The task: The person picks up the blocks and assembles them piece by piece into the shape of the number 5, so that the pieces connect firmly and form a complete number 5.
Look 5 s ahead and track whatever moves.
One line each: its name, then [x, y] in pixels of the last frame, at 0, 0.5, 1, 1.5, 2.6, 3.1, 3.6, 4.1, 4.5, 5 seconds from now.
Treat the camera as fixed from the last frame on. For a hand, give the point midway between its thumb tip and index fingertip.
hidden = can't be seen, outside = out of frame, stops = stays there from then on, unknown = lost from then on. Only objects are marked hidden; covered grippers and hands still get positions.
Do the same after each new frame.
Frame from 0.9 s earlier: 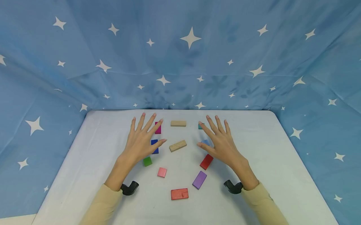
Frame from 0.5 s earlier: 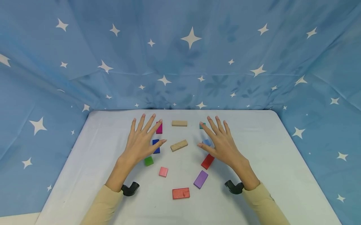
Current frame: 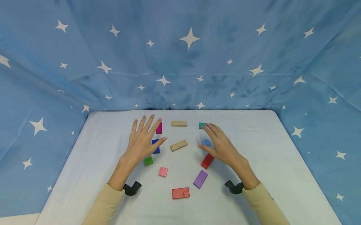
right hand: [204, 138] [203, 140] [203, 141] [202, 142] [196, 132] [190, 126] [183, 124] [181, 122] [182, 126] [180, 125]

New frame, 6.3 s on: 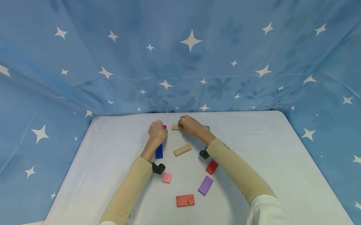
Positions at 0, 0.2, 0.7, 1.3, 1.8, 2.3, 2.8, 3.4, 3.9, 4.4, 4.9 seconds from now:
dark blue rectangular block: [159, 152] [159, 152] [159, 152] [159, 152] [159, 152] [159, 152] [159, 152] [159, 152] [167, 157] [169, 157] [174, 152]
left hand: [166, 130] [167, 131] [170, 130] [173, 131] [173, 131] [171, 133] [166, 139] [165, 148] [167, 156] [168, 156] [172, 152]

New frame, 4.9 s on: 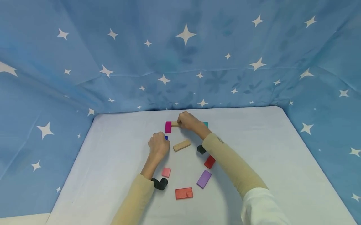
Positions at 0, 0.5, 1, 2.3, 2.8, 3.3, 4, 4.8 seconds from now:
dark blue rectangular block: [166, 138] [170, 134] [171, 132] [173, 137] [172, 137] [172, 137] stops
right hand: [182, 124] [182, 124] [183, 125] [183, 127] [183, 124] [191, 123] [203, 125] [207, 126]

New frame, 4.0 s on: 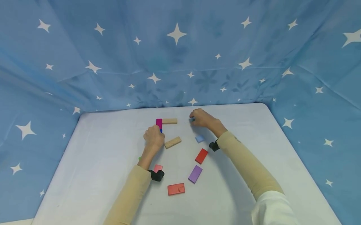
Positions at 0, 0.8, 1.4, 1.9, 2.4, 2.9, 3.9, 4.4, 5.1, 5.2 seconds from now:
small teal square block: [193, 119] [194, 121] [189, 120] [185, 120] [180, 120] stops
right hand: [193, 121] [197, 122] [192, 122] [187, 122] [183, 122] stops

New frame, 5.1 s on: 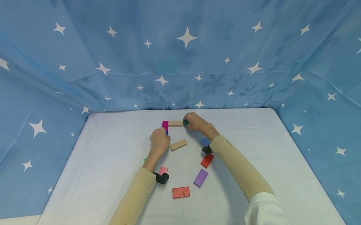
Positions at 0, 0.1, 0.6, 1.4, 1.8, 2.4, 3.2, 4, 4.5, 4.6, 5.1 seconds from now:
right hand: [188, 124] [188, 125] [187, 125] [192, 123] [192, 127] [185, 137] [180, 146] [180, 142] stops

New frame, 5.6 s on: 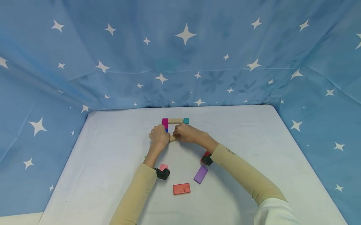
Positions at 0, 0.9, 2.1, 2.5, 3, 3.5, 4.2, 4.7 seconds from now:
small light blue square block: [204, 138] [204, 138] [204, 138] [204, 137] [205, 138] [201, 137] [195, 134] [192, 133]
right hand: [177, 138] [185, 134] [201, 136] [204, 139] [206, 141] [203, 139] [196, 136] [193, 135]

